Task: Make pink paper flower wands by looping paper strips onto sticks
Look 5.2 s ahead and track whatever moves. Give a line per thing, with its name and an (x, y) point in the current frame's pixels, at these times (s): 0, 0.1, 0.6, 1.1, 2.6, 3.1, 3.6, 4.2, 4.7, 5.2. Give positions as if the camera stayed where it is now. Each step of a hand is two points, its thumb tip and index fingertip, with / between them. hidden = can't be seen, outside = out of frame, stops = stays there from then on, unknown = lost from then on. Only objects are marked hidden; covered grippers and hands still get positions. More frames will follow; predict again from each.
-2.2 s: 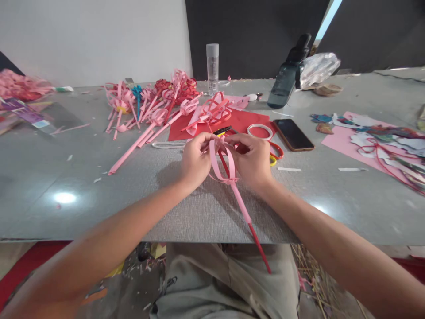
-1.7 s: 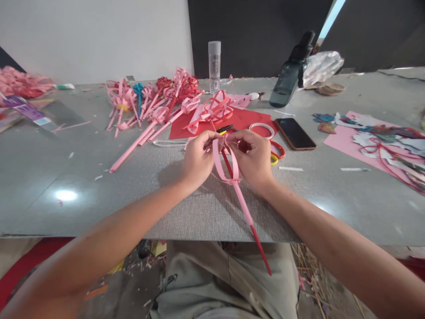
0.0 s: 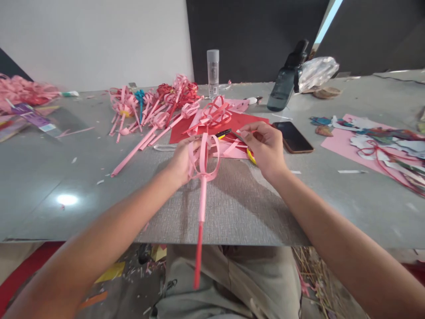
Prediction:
pink paper flower wand with red stick: (204, 180) (199, 179) (208, 181) (211, 182) (210, 180) (211, 182) (216, 193) (219, 193) (222, 194) (223, 195)
left hand: (208, 139)/(210, 139) (206, 138)/(209, 140) (209, 148)/(211, 139) (211, 145)/(213, 137) (208, 144)/(210, 139) (210, 139)/(210, 138) (219, 151)/(220, 138) (221, 154)/(219, 145) stops
right hand: (243, 134)/(241, 134) (239, 142)/(237, 143) (242, 171)/(240, 175) (243, 167)/(238, 170) (292, 168)/(298, 161) (270, 150)/(269, 152) (222, 150)/(219, 148) (226, 152)/(225, 153) (224, 157)/(226, 160) (221, 158)/(226, 160)

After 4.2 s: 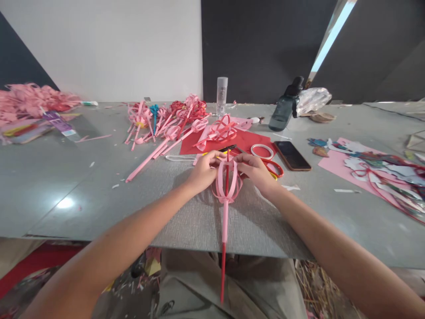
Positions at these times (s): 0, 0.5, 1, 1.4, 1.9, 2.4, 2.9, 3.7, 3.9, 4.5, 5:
right hand: (234, 166)/(233, 166) (232, 170)/(233, 173) (230, 171)/(233, 173) (230, 172)/(232, 176) (232, 168)/(230, 169) (231, 168)/(230, 173) (231, 166)/(229, 171) (236, 170)/(228, 172) (234, 172)/(225, 170) (236, 173)/(227, 167) (236, 168)/(235, 164)

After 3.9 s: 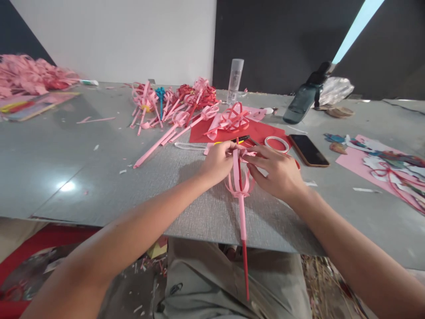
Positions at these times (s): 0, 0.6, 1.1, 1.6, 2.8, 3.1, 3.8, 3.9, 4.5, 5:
pink paper flower wand with red stick: (241, 198) (244, 197) (246, 195) (248, 196) (273, 174) (270, 167) (261, 155) (260, 155) (257, 164) (264, 173)
left hand: (242, 154)/(244, 152) (241, 153)/(246, 152) (241, 159)/(247, 150) (244, 156)/(248, 150) (286, 205)/(274, 209) (281, 194)/(268, 198) (270, 170)/(253, 182) (270, 173)/(253, 182) (270, 178)/(248, 185) (261, 155)/(242, 179)
right hand: (252, 164)/(241, 160) (253, 164)/(243, 158) (254, 159)/(253, 155) (257, 159)/(255, 157) (281, 136)/(285, 140) (280, 136)/(282, 137) (269, 149)/(272, 141) (273, 147)/(275, 143) (274, 139)/(267, 144) (267, 147)/(266, 149)

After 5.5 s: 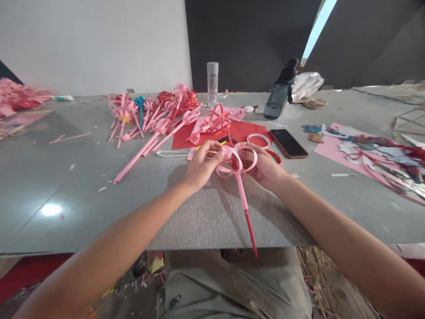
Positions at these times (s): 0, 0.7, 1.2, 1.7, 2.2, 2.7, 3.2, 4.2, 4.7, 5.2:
pink paper flower wand with red stick: (238, 176) (230, 178) stops
left hand: (225, 153)/(222, 151) (226, 158)/(227, 158) (226, 158)/(227, 160) (226, 158)/(227, 158) stops
right hand: (236, 153)/(237, 151) (224, 157)/(233, 158) (231, 162)/(230, 156) (230, 157)/(227, 156) stops

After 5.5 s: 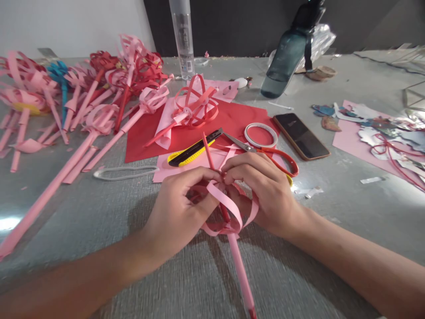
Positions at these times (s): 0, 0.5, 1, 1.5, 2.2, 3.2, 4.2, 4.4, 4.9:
left hand: (220, 187)/(227, 182) (223, 188)/(226, 188) (221, 184)/(223, 187) stops

